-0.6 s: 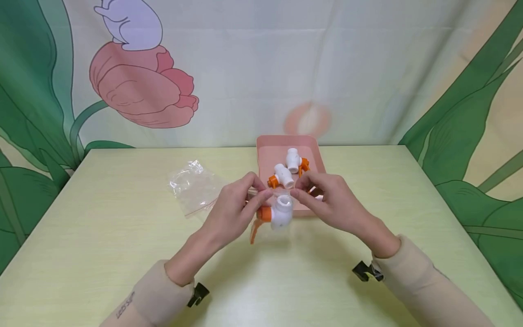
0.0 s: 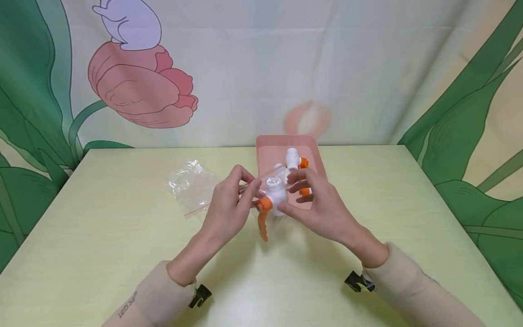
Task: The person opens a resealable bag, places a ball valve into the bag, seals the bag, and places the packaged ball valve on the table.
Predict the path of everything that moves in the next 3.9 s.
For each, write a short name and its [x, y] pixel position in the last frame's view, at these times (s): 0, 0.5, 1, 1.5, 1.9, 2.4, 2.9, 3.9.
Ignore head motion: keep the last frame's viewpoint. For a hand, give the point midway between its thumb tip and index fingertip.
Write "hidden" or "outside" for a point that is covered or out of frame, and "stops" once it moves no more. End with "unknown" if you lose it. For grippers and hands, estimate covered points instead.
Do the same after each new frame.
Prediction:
ball valve packaged in clear bag: [272, 200] [275, 195] [280, 194] [286, 194] [297, 191] [330, 181] [354, 182] [373, 185]
clear resealable bag: [199, 193] [199, 193] [199, 193] [199, 193] [199, 193] [199, 193] [199, 193] [209, 190]
left hand: [254, 183] [255, 180] [258, 182] [264, 182] [267, 182] [262, 185] [255, 212] [223, 198]
right hand: [275, 190] [268, 191] [271, 190] [277, 189] [286, 187] [315, 177] [337, 177] [356, 182]

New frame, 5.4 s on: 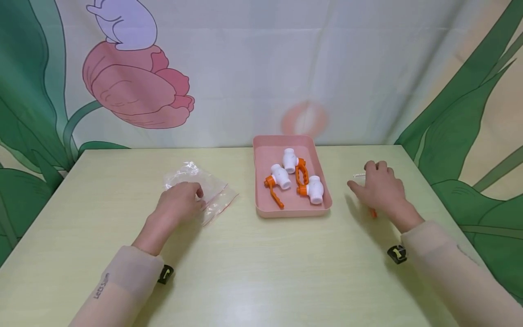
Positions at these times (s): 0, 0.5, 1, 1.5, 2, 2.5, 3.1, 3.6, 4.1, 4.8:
clear resealable bag: [208, 194] [208, 195] [209, 196] [213, 194] [231, 200] [247, 209] [252, 215] [256, 215] [263, 219] [271, 220]
left hand: [204, 196] [205, 194] [210, 193] [221, 197] [234, 203] [248, 208] [254, 210] [256, 209] [260, 211] [261, 209]
right hand: [342, 176] [332, 176] [315, 180] [297, 185] [278, 203] [258, 209] [257, 205] [259, 203] [263, 199] [272, 201]

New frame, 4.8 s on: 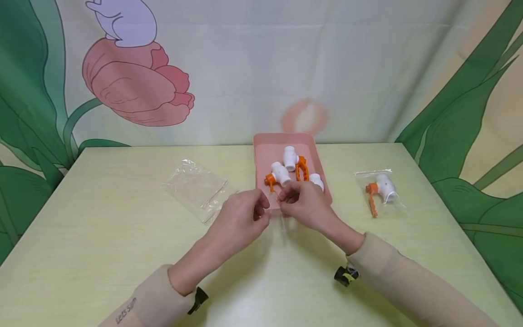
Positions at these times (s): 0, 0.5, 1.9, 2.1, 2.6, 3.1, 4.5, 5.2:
clear resealable bag: [271, 217] [271, 216] [268, 210] [268, 209] [268, 208] [267, 206] stops
right hand: [273, 199] [272, 196] [266, 202] [266, 199] [265, 195] [268, 190] [272, 177] [274, 173]

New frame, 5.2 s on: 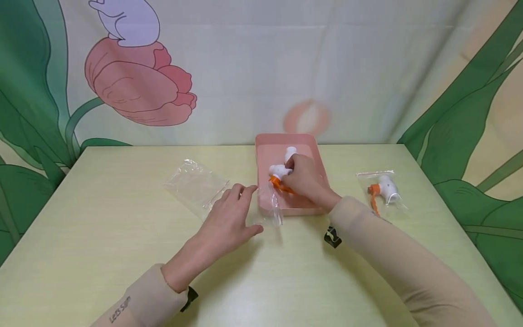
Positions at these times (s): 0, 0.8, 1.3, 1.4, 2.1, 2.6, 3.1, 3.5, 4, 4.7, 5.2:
clear resealable bag: [266, 207] [263, 205] [258, 205] [258, 205] [255, 203] [257, 204] [257, 208] stops
white ball valve with orange handle: [279, 175] [281, 179] [283, 187] [284, 187] [283, 195] [282, 197] [280, 201] [278, 204] [274, 205] [270, 206] [270, 205]
right hand: [276, 173] [283, 173] [286, 180] [287, 180] [287, 185] [286, 187] [283, 190] [282, 192] [277, 194] [272, 196] [271, 196]

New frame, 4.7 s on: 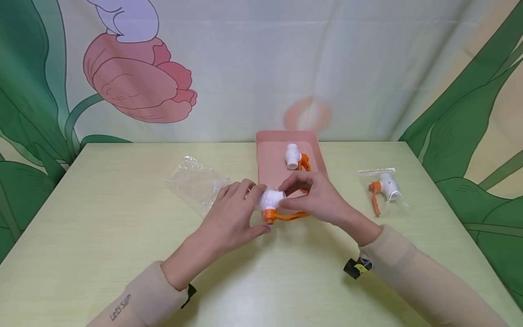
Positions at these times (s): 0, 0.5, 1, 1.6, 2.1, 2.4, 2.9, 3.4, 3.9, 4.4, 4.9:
clear resealable bag: [257, 208] [256, 209] [258, 209] [260, 208] [264, 207] [265, 208] [263, 204] [262, 202] [262, 201] [265, 200] [269, 205]
white ball valve with orange handle: [270, 203] [270, 203] [268, 207] [267, 204] [266, 206] [264, 207] [261, 206] [262, 204] [260, 205] [263, 208] [268, 219]
left hand: [261, 206] [259, 206] [264, 207] [265, 203] [266, 204] [268, 203] [266, 199] [265, 195] [267, 195] [269, 194] [260, 179]
right hand: [272, 194] [272, 194] [269, 197] [268, 194] [270, 196] [268, 196] [264, 191] [260, 190] [259, 196] [265, 191] [268, 190]

